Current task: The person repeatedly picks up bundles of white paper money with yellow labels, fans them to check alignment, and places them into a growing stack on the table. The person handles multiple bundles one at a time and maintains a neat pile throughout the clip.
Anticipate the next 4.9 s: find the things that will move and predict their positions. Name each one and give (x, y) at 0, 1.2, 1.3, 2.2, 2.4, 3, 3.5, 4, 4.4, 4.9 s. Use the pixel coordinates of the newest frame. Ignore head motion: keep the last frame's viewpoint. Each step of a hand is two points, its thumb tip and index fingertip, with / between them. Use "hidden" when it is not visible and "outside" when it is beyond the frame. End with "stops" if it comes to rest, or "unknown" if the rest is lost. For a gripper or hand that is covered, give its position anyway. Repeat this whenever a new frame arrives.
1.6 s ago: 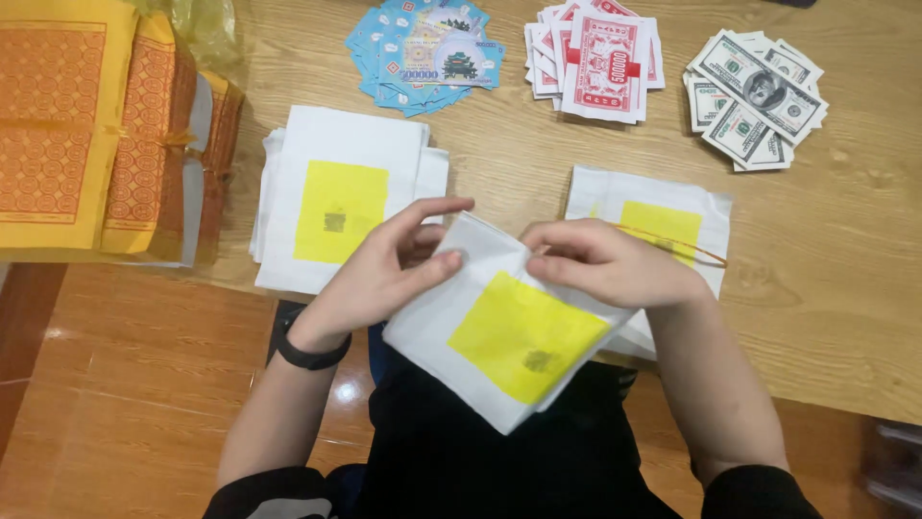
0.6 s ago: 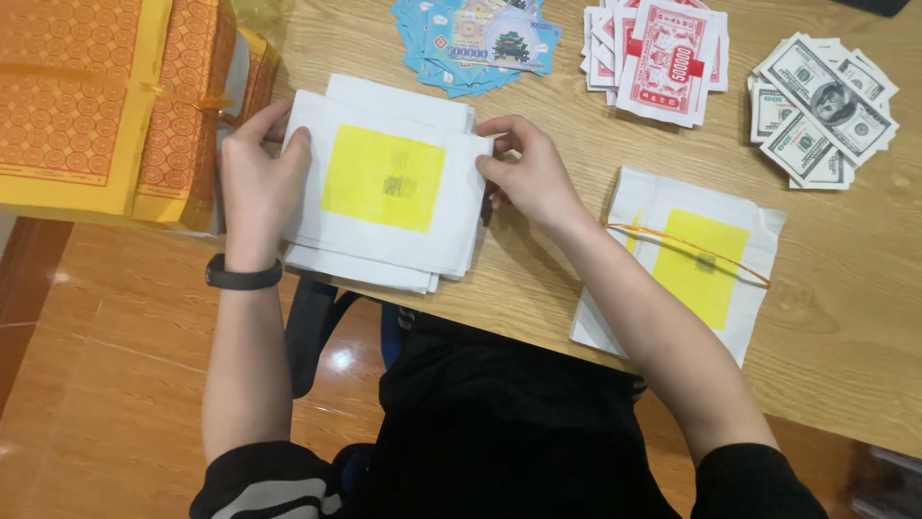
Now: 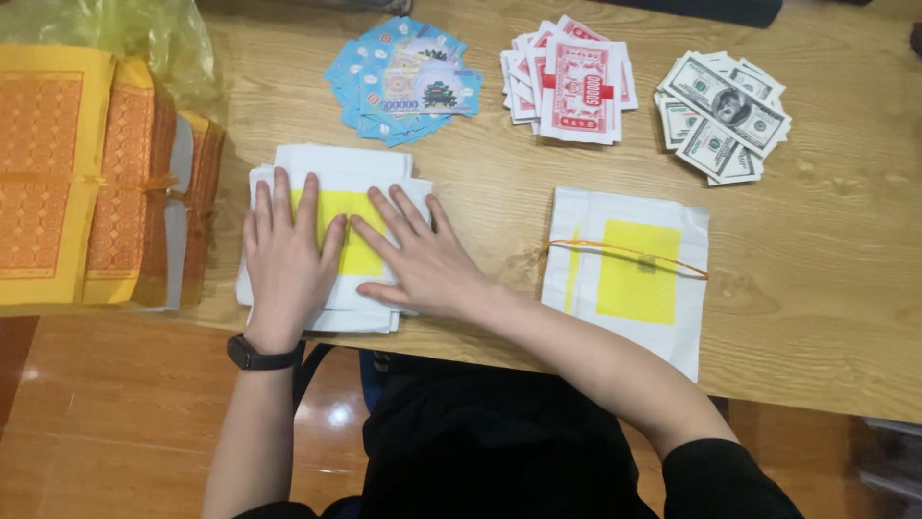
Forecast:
string-tied bundle of white paper with yellow square: (628, 278) (625, 285) (621, 281) (620, 283) (616, 276) (621, 282) (624, 282) (626, 278) (644, 251) (743, 280)
sheaf of white paper with yellow square: hidden hidden hidden hidden hidden hidden (635, 283) (640, 287) (610, 338) (564, 286)
left hand: (342, 219)/(313, 179) (575, 348)/(561, 285) (575, 342)/(560, 280) (551, 313)/(544, 268) (547, 300)/(540, 257) (578, 313)/(570, 261) (581, 263)/(600, 290) (626, 277)/(609, 272) (565, 351)/(591, 294) (529, 307)/(532, 244)
right hand: (360, 290)/(354, 220) (673, 295)/(670, 267) (666, 295)/(665, 266) (657, 293)/(660, 263) (654, 289)/(658, 258) (666, 249)/(670, 247) (668, 253)/(670, 251) (673, 251)/(669, 245) (703, 246)/(697, 241) (795, 259)/(768, 242)

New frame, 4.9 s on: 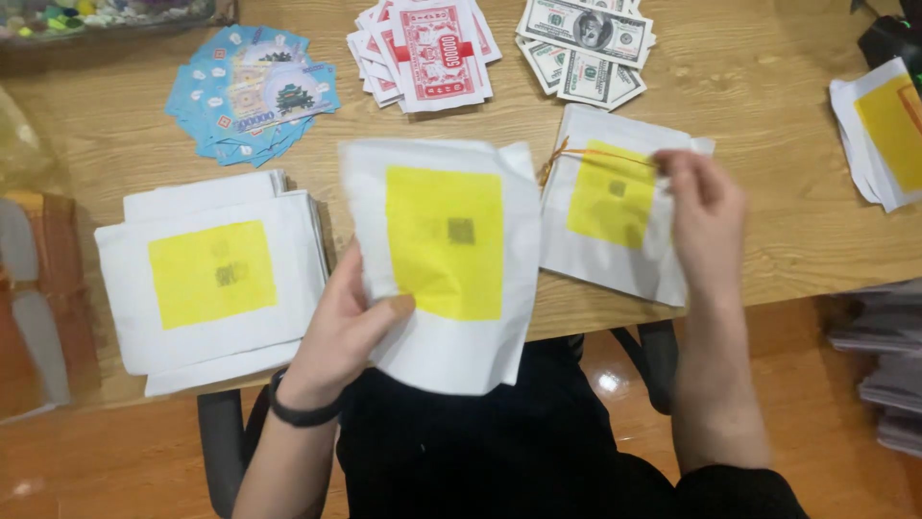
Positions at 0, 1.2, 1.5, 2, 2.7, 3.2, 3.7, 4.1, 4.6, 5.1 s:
sheaf of white paper with yellow square: (442, 262) (466, 234) (463, 233) (458, 234) (451, 234) (283, 274) (195, 280) (154, 298) hidden hidden
sheaf of white paper with yellow square: hidden (489, 230) (486, 229) (482, 230) (482, 226) (458, 239) (510, 233) (454, 287) (212, 302) (198, 287)
left hand: (409, 294)/(399, 228) (474, 285)/(453, 204) (478, 288)/(449, 205) (473, 285)/(446, 202) (461, 271)/(435, 192) (198, 268)/(187, 202) (101, 274)/(98, 221) (239, 295)/(208, 225) (101, 269)/(94, 258) (99, 270)/(50, 242)
right hand: (666, 169)/(642, 158) (495, 241)/(492, 183) (489, 244)/(491, 184) (485, 244)/(487, 183) (476, 234)/(485, 184) (505, 214)/(504, 184) (560, 194)/(557, 151) (460, 262)/(446, 243) (325, 260)/(313, 217) (287, 234)/(276, 173)

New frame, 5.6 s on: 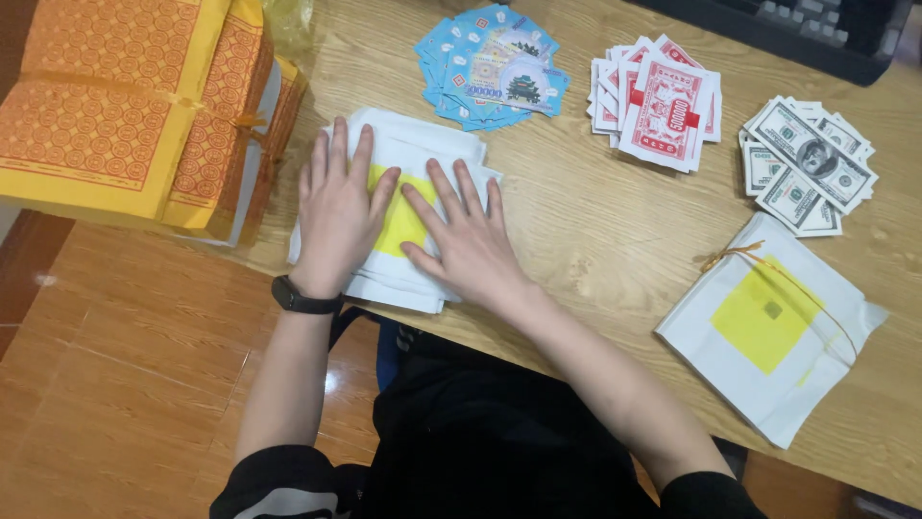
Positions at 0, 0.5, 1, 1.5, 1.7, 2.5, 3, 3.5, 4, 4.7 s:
string-tied bundle of white paper with yellow square: (771, 326) (771, 326) (797, 327) (833, 331) (819, 333) (902, 333) stops
sheaf of white paper with yellow square: hidden hidden hidden (813, 316) (820, 316) (752, 266) (728, 267) (721, 304) stops
left hand: (397, 170)/(371, 133) (396, 160)/(354, 114) (711, 389)/(750, 383) (766, 363)/(752, 360) (775, 360)/(770, 355) (734, 272)/(770, 216) (737, 323)/(757, 240) (724, 313)/(752, 246) (721, 290)/(742, 242) (715, 305)/(745, 238)
right hand: (404, 247)/(405, 190) (494, 262)/(510, 194) (856, 383)/(842, 362) (864, 409)/(855, 381) (812, 395)/(845, 359) (764, 290)/(797, 253) (730, 287)/(726, 266) (736, 306)/(738, 278) (732, 298)/(735, 273) (738, 299)/(737, 273)

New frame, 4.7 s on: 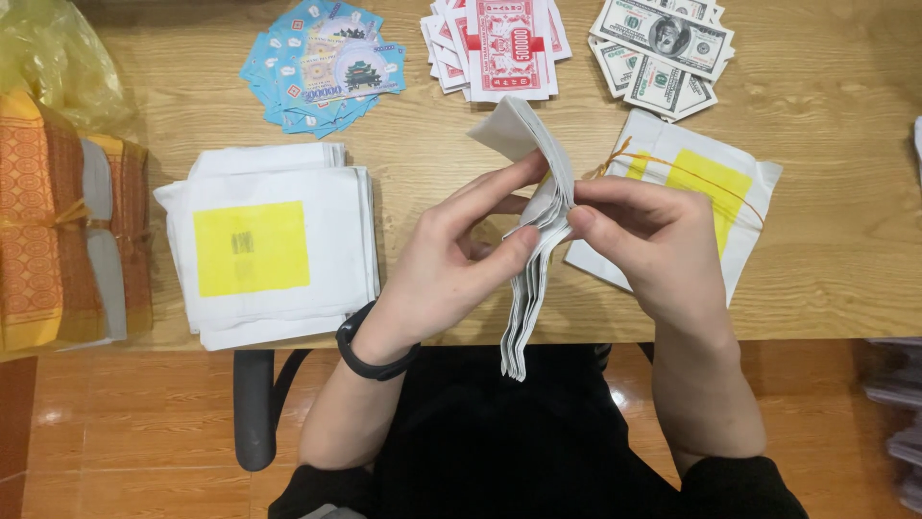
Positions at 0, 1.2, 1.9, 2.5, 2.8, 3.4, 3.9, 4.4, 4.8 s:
sheaf of white paper with yellow square: (533, 231) (534, 229) (527, 216) (381, 241) (259, 239) (251, 154) (251, 154) (251, 154) hidden
sheaf of white paper with yellow square: (550, 238) (556, 243) (548, 220) (628, 212) (633, 213) (495, 298) (271, 247) (265, 237) (270, 238)
left hand: (534, 234)/(541, 157) (531, 240)/(539, 163) (536, 229)/(544, 155) (336, 245)/(318, 192) (192, 236)/(174, 166) (381, 257)/(367, 192) (164, 232)/(171, 222) (156, 239)/(120, 218) (258, 205)/(227, 166)
right hand: (570, 216)/(566, 191) (578, 212)/(577, 186) (558, 216)/(565, 185) (704, 176)/(698, 158) (710, 160)/(704, 157) (526, 255)/(518, 242) (372, 220)/(356, 184) (350, 188)/(336, 159) (282, 258)/(267, 199)

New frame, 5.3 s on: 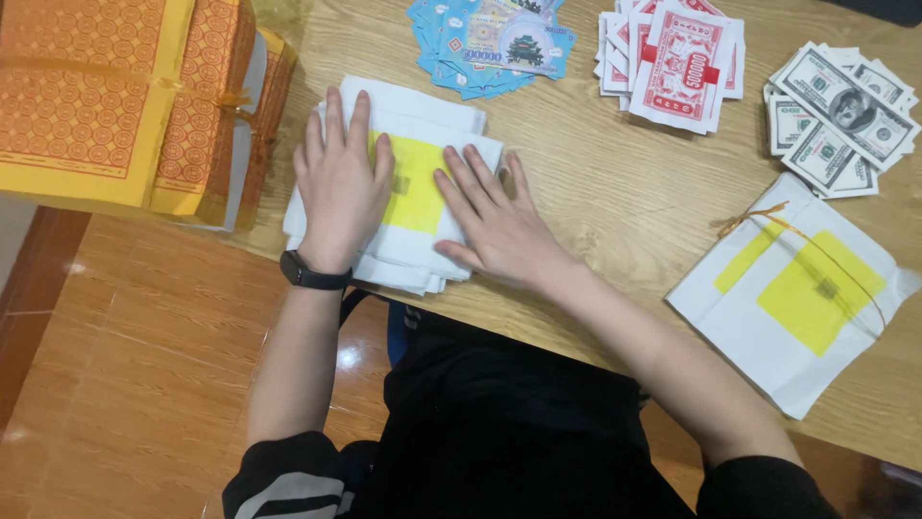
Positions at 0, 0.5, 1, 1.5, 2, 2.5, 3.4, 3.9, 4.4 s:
sheaf of white paper with yellow square: hidden hidden hidden (844, 302) (837, 301) (788, 317) (731, 275) (708, 267) (697, 265)
left hand: (383, 140)/(362, 94) (718, 340)/(734, 291) (779, 292)/(778, 263) (749, 253)/(724, 277) (797, 283)/(792, 313) (794, 307)/(790, 306) (727, 298)/(740, 225) (721, 306)/(726, 217) (711, 302)/(718, 219)
right hand: (436, 249)/(439, 171) (808, 340)/(791, 321) (768, 364)/(793, 338) (724, 366)/(768, 328) (737, 357)/(780, 338) (765, 392)/(771, 372) (723, 281)/(742, 254) (729, 269)/(743, 224) (727, 274)/(737, 225)

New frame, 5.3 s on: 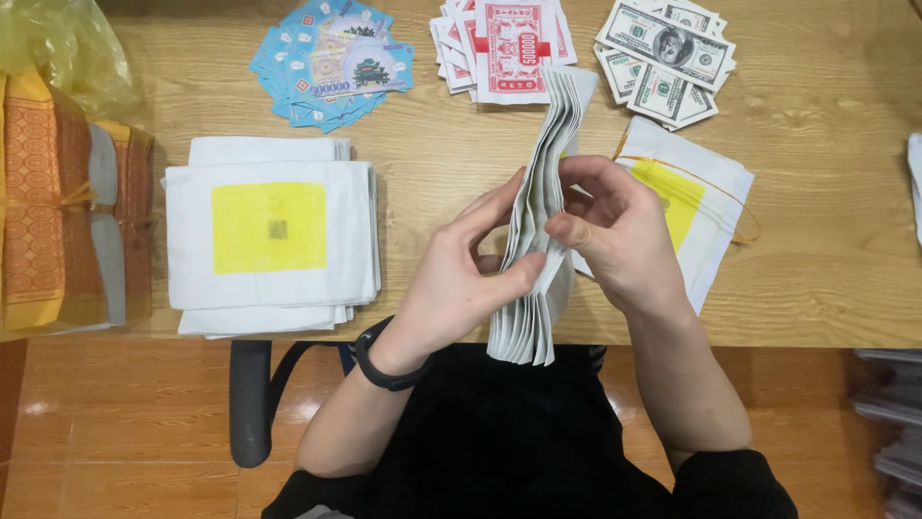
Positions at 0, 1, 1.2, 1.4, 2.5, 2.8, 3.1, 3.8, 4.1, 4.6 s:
sheaf of white paper with yellow square: (526, 223) (245, 223) (247, 220) (255, 221) hidden hidden hidden hidden hidden hidden
sheaf of white paper with yellow square: (553, 223) (511, 218) (517, 221) (507, 219) (248, 232) stops
left hand: (541, 255)/(529, 173) (186, 199)/(192, 168) (185, 203)/(190, 197) (186, 204)/(209, 195) (167, 209)/(117, 169) (184, 209)/(120, 176) (313, 225)/(311, 201) (636, 268)/(639, 264) (648, 292)/(641, 268) (636, 259)/(638, 263)
right hand: (551, 223)/(558, 173) (548, 182)/(552, 161) (548, 188)/(548, 169) (538, 189)/(537, 170) (338, 200)/(341, 159) (345, 204)/(353, 158) (512, 190)/(503, 168) (746, 267)/(739, 240) (752, 273)/(742, 246) (767, 264)/(769, 245)

